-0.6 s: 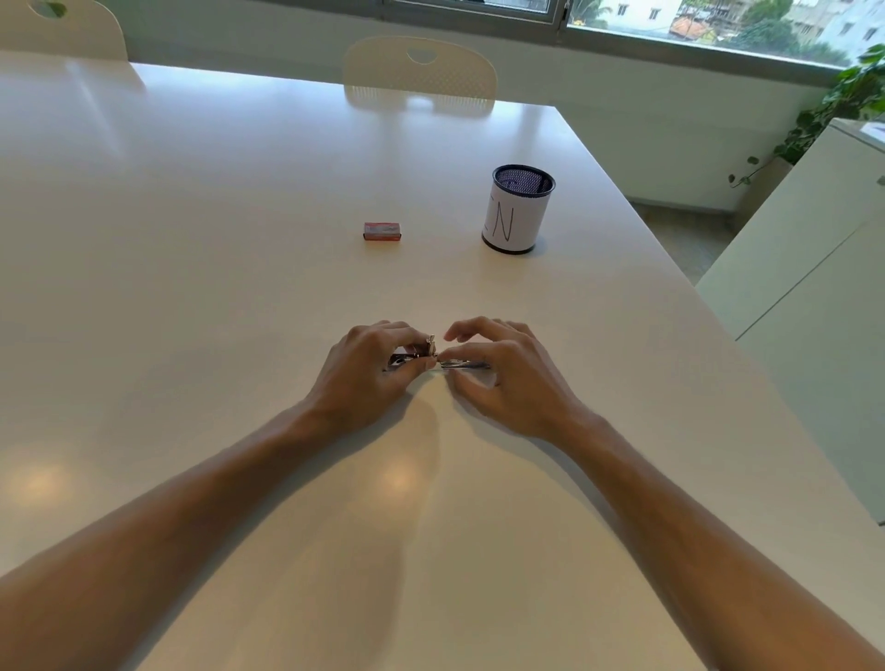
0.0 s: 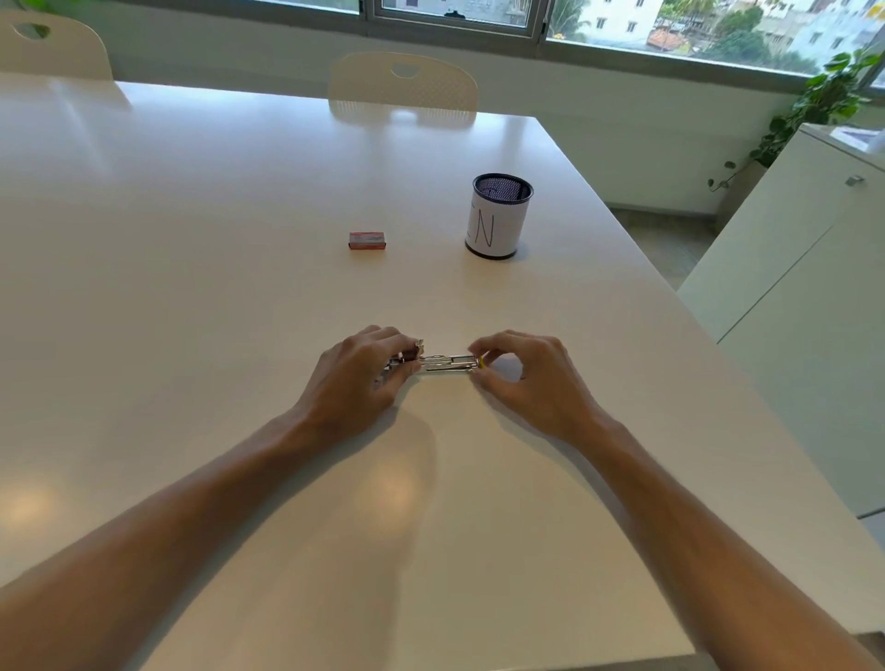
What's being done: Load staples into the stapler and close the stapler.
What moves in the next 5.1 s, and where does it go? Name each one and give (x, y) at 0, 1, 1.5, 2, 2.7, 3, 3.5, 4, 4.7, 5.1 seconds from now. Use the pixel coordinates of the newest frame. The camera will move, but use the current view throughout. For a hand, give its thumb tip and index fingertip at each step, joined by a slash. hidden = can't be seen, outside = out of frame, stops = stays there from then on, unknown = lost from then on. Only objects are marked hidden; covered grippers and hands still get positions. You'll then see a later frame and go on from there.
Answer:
yellow and silver stapler: (419, 364) (423, 370) (427, 370) (427, 370) (427, 371) (414, 368) (403, 370) (408, 352) (416, 345) (440, 352)
left hand: (420, 361)/(424, 354) (420, 360)/(438, 352) (417, 367)/(450, 356) (417, 369)/(443, 360) (415, 372)/(442, 364) (422, 368)/(441, 338) (363, 382)/(360, 378) (379, 359)/(377, 341) (444, 364)/(419, 329) (456, 382)/(465, 358)
right hand: (476, 370)/(470, 352) (471, 363)/(463, 359) (470, 363)/(462, 357) (470, 365)/(461, 360) (471, 363)/(461, 361) (470, 362)/(463, 359) (460, 372)/(456, 354) (462, 364)/(463, 353) (434, 348)/(442, 337) (436, 353)/(426, 321)

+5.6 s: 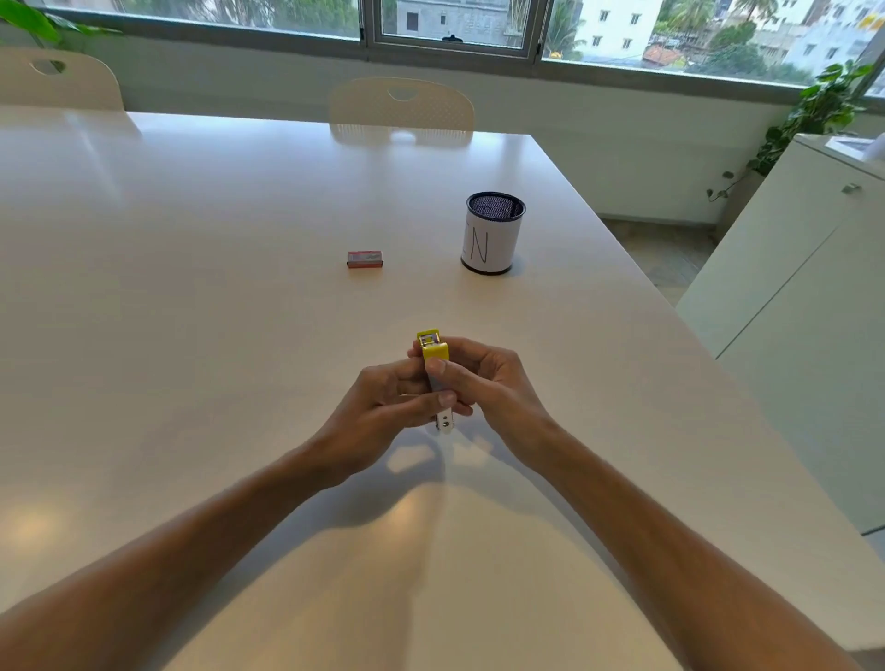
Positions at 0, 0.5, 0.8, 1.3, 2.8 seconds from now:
yellow and silver stapler: (437, 374) (425, 368) (431, 368) (448, 351) (423, 302)
left hand: (449, 392)/(465, 376) (444, 386)/(458, 367) (442, 382)/(463, 364) (408, 385)/(394, 342) (406, 382)/(378, 334)
right hand: (429, 363)/(414, 352) (438, 354)/(423, 338) (436, 357)/(410, 351) (443, 359)/(442, 332) (424, 348)/(430, 316)

